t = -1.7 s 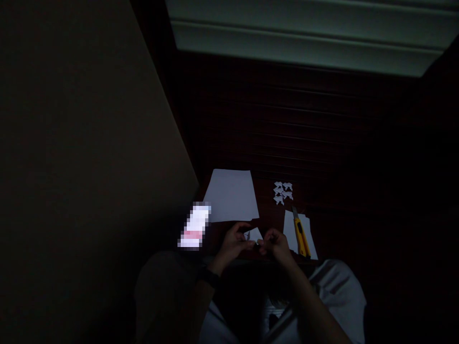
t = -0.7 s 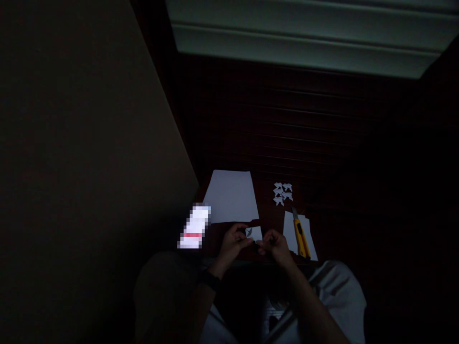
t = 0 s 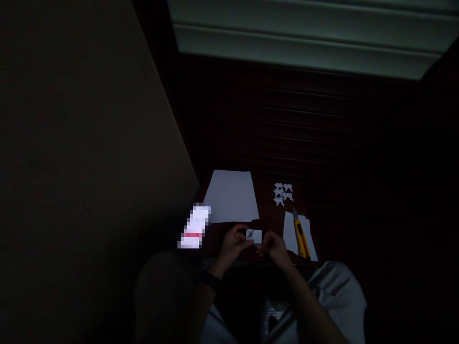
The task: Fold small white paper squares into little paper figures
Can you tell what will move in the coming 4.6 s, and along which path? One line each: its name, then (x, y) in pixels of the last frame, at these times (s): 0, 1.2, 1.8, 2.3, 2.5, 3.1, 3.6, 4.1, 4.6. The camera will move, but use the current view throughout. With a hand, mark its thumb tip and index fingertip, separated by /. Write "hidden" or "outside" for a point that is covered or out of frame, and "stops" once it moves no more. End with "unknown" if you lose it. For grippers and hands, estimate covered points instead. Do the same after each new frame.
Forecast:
left hand: (253, 241)/(249, 229) (235, 223)/(235, 211) (246, 227)/(248, 224) (257, 233)/(257, 240) (257, 234)/(257, 241) (257, 236)/(255, 243) (252, 233)/(256, 239) (253, 234)/(256, 240) (255, 235)/(257, 242)
right hand: (259, 245)/(267, 244) (261, 242)/(268, 243) (262, 241)/(269, 242) (262, 242)/(268, 242) (262, 240)/(268, 241) (260, 243)/(270, 242) (265, 242)/(262, 235) (264, 250)/(261, 240) (263, 247)/(257, 240)

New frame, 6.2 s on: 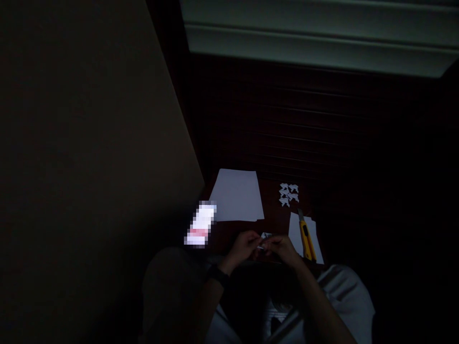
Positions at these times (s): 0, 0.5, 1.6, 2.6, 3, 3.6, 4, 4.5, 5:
right hand: (265, 246)/(263, 246) (264, 244)/(262, 244) (267, 236)/(265, 237) (268, 234)/(266, 234) (270, 236)/(266, 237) (268, 235)/(267, 237) (269, 235)/(269, 237) stops

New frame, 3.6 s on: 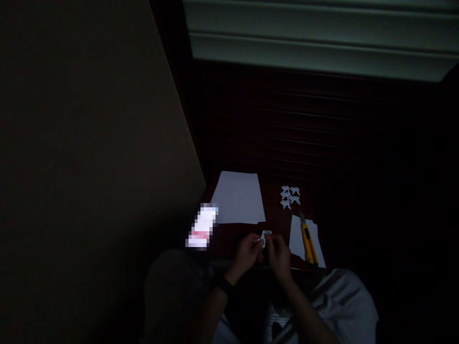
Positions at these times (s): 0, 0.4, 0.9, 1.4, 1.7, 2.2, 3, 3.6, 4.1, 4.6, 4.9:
right hand: (270, 239)/(269, 240) (271, 239)/(271, 240) (272, 237)/(272, 241) (271, 236)/(272, 237) (271, 236)/(272, 236) (272, 236)/(273, 236) (266, 245)/(265, 239) (264, 245)/(261, 252) stops

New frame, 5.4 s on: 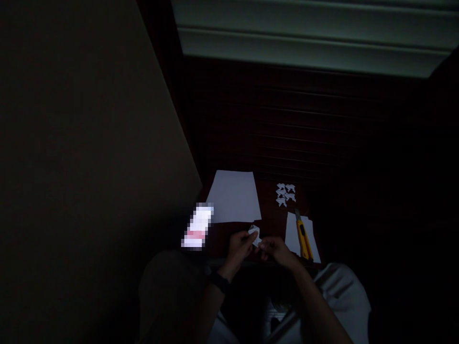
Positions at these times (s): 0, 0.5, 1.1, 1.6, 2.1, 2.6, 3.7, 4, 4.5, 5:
left hand: (256, 234)/(253, 243) (256, 234)/(254, 243) (256, 234)/(254, 242) (256, 234)/(253, 242) (254, 231)/(254, 237) (254, 234)/(253, 229) (255, 235)/(256, 233) stops
right hand: (262, 243)/(257, 251) (262, 243)/(257, 251) (261, 242)/(257, 251) (260, 243)/(258, 252) (259, 241)/(259, 239) stops

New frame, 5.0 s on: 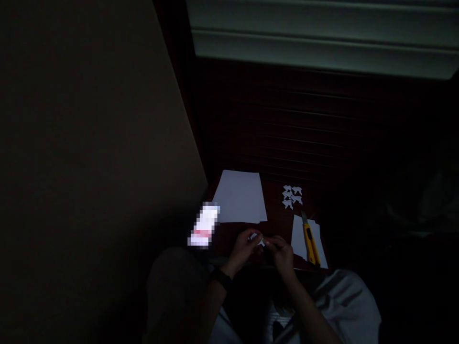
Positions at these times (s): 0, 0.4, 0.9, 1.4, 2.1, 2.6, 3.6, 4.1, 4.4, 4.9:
right hand: (267, 241)/(264, 240) (268, 241)/(264, 240) (268, 241)/(264, 241) (267, 241)/(264, 238) (267, 240)/(265, 239) (267, 236)/(265, 237) (268, 239)/(267, 240) (268, 239)/(266, 240) (273, 234)/(272, 236) (270, 237)/(268, 237)

